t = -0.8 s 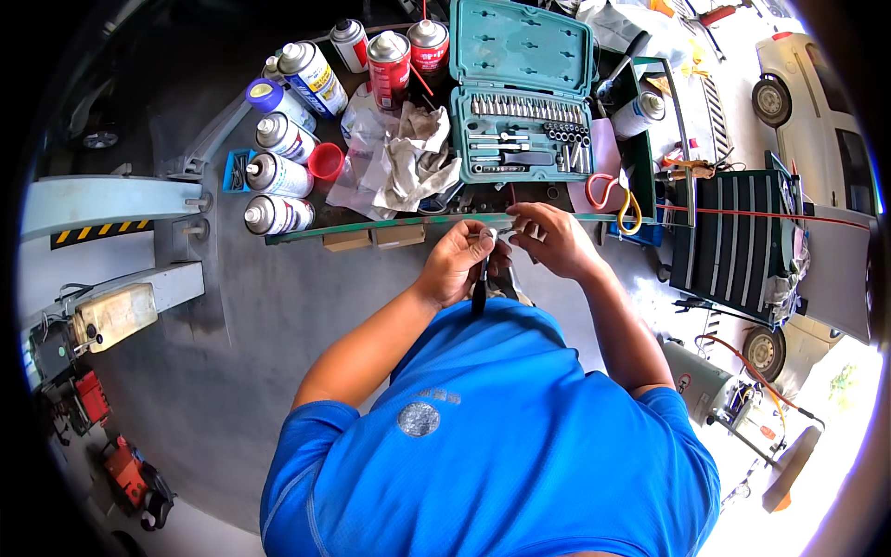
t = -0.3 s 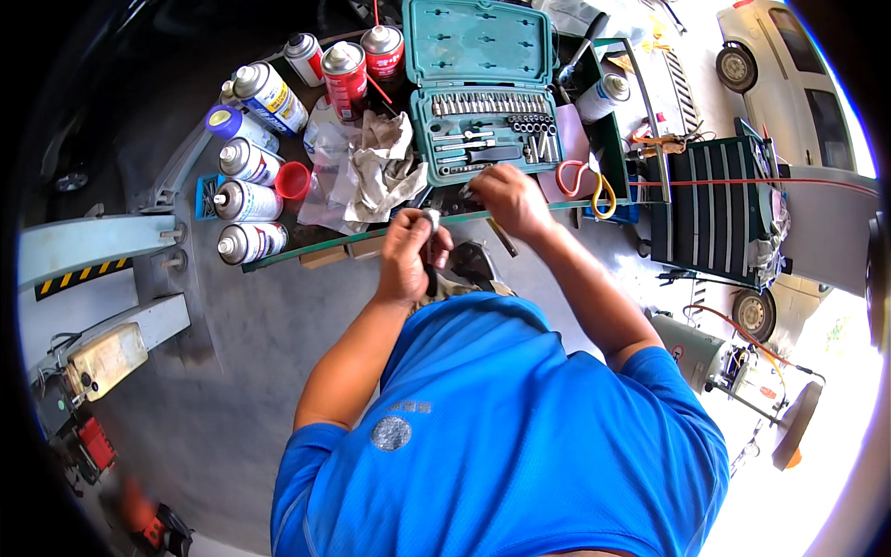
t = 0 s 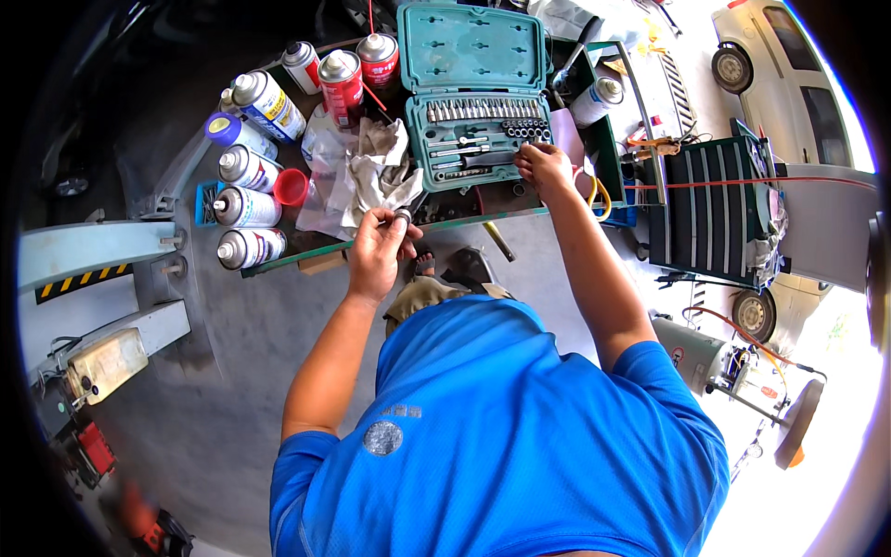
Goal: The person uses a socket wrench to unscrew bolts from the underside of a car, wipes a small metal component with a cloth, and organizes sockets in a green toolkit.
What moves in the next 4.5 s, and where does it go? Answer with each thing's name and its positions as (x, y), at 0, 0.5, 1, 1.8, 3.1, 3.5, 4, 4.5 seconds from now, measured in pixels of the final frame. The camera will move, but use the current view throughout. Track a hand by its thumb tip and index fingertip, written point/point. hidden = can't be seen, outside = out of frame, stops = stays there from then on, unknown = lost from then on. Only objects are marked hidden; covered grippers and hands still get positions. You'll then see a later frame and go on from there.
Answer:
small ratchet wrench with black handle: (404, 223) (452, 192) (455, 166) (460, 129) stops
dirty white cloth: (383, 167) (383, 167) (383, 167) (378, 144) (480, 248) (485, 253) (534, 221) (387, 195)
left hand: (399, 219)/(399, 220) (458, 195)/(450, 195) (474, 140)/(467, 131) (409, 182)/(394, 146) (484, 248)/(476, 239) (436, 242)/(442, 213) (501, 243)/(478, 188) (366, 211)/(350, 163)
right hand: (522, 145)/(524, 146) (516, 151)/(519, 147) (516, 170)/(521, 168) (492, 122)/(493, 122) (482, 284)/(481, 268) (469, 302)/(478, 238) (465, 240)/(479, 200) (487, 314)/(486, 296)

